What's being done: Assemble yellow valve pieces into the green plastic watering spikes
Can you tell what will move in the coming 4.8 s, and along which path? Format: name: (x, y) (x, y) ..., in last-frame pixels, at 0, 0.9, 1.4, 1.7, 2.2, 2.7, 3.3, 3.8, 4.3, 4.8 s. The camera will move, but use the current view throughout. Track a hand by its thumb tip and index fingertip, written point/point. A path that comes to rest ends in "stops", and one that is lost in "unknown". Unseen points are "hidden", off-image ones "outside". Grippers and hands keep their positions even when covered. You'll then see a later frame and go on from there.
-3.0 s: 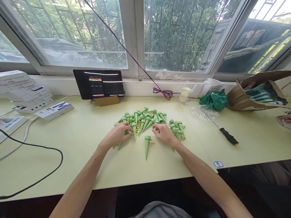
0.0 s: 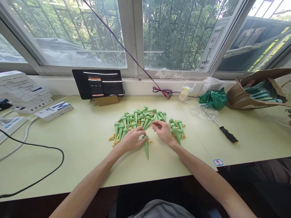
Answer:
green watering spike with yellow valve: (146, 146) (142, 133) stops
small yellow valve pin: (151, 124) (153, 123) (151, 125) (148, 126) (148, 127) (147, 127) stops
left hand: (148, 138)/(146, 138) (143, 128)/(143, 126) (143, 126)/(141, 126) (142, 126)/(141, 125) (143, 126)/(142, 125) stops
right hand: (152, 125)/(151, 125) (153, 122)/(154, 126) (151, 124)/(151, 125) (149, 126)/(150, 126) (149, 126)/(150, 128) (148, 128)/(148, 128) stops

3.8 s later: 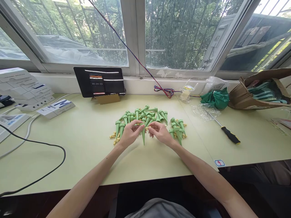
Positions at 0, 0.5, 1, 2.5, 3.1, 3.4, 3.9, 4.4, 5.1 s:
left hand: (145, 126)/(144, 125) (146, 126)/(144, 125) (146, 126)/(144, 125) (146, 127)/(145, 126) (146, 126)/(145, 126) (146, 127)/(145, 125) (150, 132)/(147, 123) stops

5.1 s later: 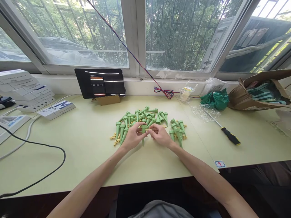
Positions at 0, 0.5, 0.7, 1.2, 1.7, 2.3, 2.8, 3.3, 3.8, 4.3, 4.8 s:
green watering spike with yellow valve: (144, 132) (144, 132) (144, 132) (144, 133) (144, 133) (144, 133) (145, 134) (148, 138) (151, 140) (156, 142) hidden
left hand: (150, 132)/(147, 125) (149, 133)/(148, 126) (149, 132)/(148, 126) (150, 133)/(149, 127) (150, 133)/(149, 126) (150, 134)/(149, 126) (150, 132)/(149, 126) (149, 131)/(148, 130) (151, 134)/(148, 136) (152, 134)/(152, 136) (135, 120)/(137, 125)
right hand: (148, 130)/(149, 132) (149, 129)/(150, 134) (148, 130)/(149, 132) (149, 129)/(153, 135) (148, 129)/(151, 135) (149, 129)/(150, 135) (148, 128)/(150, 134) (149, 128)/(149, 131) (152, 124)/(150, 130) (157, 120)/(155, 126) (143, 144)/(149, 148)

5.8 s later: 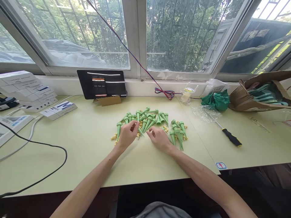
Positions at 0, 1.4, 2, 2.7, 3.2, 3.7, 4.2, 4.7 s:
green watering spike: (140, 131) (137, 129) (129, 127) (133, 128) (133, 129) stops
yellow valve piece: hidden hidden hidden (139, 139) (138, 141) (141, 136) (143, 131) (143, 129)
left hand: (139, 123)/(139, 127) (138, 122)/(135, 120) (134, 119)/(134, 119) (135, 119)/(134, 123) (135, 119)/(134, 124) (134, 119)/(134, 124) (135, 119)/(134, 124) (135, 121)/(135, 126)
right hand: (148, 132)/(149, 134) (140, 137)/(142, 137) (138, 140)/(138, 139) (143, 139)/(140, 142) (141, 141)/(140, 143) (142, 137)/(141, 139) (145, 131)/(144, 133) (144, 130)/(144, 131)

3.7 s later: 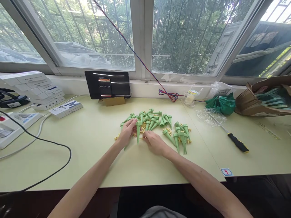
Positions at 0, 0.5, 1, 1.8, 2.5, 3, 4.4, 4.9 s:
yellow valve piece: (144, 137) (146, 132) (146, 130) (146, 129) stops
left hand: (138, 119)/(137, 125) (139, 120)/(137, 125) (139, 122)/(138, 127) (139, 122)/(139, 123) (139, 121)/(140, 125) (140, 121)/(141, 125) (144, 125)/(144, 124) (146, 127)/(145, 125)
right hand: (145, 139)/(143, 140) (148, 132)/(147, 134) (147, 131)/(147, 132) (147, 131)/(145, 131) (147, 130)/(144, 130) (148, 129)/(145, 128) (148, 127)/(147, 127) (148, 128)/(147, 129)

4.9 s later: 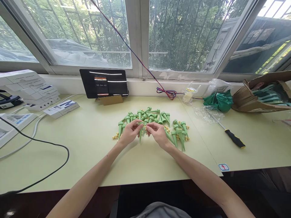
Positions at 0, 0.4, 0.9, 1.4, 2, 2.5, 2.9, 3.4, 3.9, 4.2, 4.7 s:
right hand: (146, 126)/(146, 127) (146, 127)/(146, 127) (146, 126)/(147, 127) (145, 128)/(147, 128) (145, 126)/(147, 132) (146, 126)/(147, 128) (147, 126)/(148, 131) stops

